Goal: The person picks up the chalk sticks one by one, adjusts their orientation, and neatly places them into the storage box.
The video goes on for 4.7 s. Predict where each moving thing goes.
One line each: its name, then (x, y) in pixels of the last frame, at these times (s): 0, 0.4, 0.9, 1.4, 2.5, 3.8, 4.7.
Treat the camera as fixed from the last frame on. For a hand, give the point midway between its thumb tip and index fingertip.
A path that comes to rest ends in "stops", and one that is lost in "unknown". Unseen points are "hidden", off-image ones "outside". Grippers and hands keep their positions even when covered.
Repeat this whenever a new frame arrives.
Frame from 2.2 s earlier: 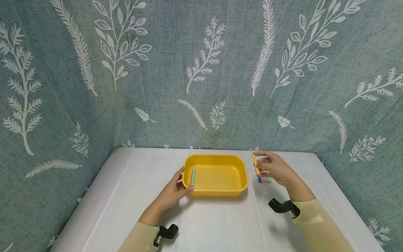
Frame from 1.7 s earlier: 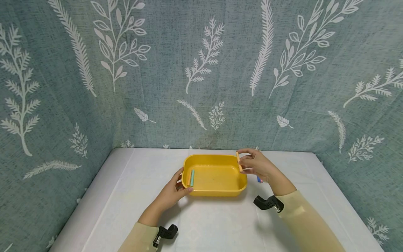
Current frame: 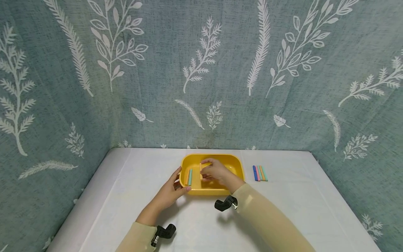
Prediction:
orange chalk stick: (201, 172) (200, 174) (198, 175) (197, 175) (193, 178) stops
right hand: (196, 167) (194, 169) (193, 172) (192, 172) (192, 171) (205, 163) (226, 160)

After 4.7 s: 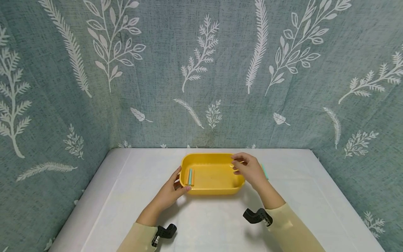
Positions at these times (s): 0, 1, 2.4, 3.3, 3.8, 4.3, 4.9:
right hand: (226, 159) (254, 157) (259, 165) (257, 167) (258, 169) (261, 167) (264, 166)

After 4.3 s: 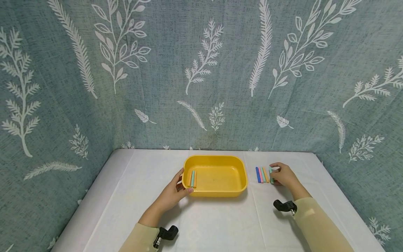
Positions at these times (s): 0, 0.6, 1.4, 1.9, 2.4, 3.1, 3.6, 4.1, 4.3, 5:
mint green chalk stick: (271, 175) (273, 174) (269, 171) (261, 168) (251, 167) (235, 166) (221, 167) (212, 169) (208, 171) (202, 175)
right hand: (264, 170) (267, 169) (263, 165) (255, 163) (245, 162) (229, 161) (215, 162) (205, 165) (203, 167) (196, 172)

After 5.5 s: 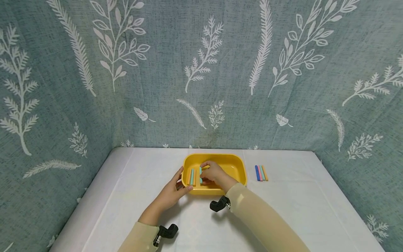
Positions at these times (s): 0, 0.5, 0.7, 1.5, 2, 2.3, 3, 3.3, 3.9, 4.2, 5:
right hand: (195, 171) (194, 172) (194, 172) (194, 171) (196, 170) (198, 168) (208, 163) (215, 164) (234, 163) (244, 164) (261, 165)

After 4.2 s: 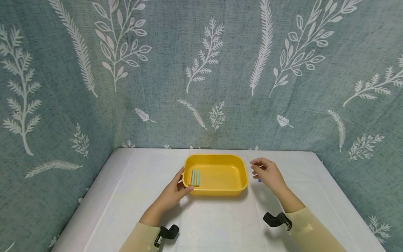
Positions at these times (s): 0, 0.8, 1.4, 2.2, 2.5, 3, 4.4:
orange chalk stick: (266, 173) (266, 173) (266, 173) (266, 173) (267, 173) (270, 173) (244, 161)
right hand: (245, 164) (261, 166) (260, 167) (259, 170) (261, 170) (263, 169) (237, 156)

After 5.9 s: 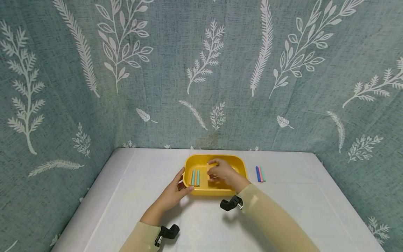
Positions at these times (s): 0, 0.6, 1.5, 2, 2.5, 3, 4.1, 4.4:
orange chalk stick: (208, 171) (204, 175) (202, 177) stops
right hand: (202, 168) (198, 172) (197, 174) (198, 171) (202, 170) (214, 166) (245, 164) (252, 165)

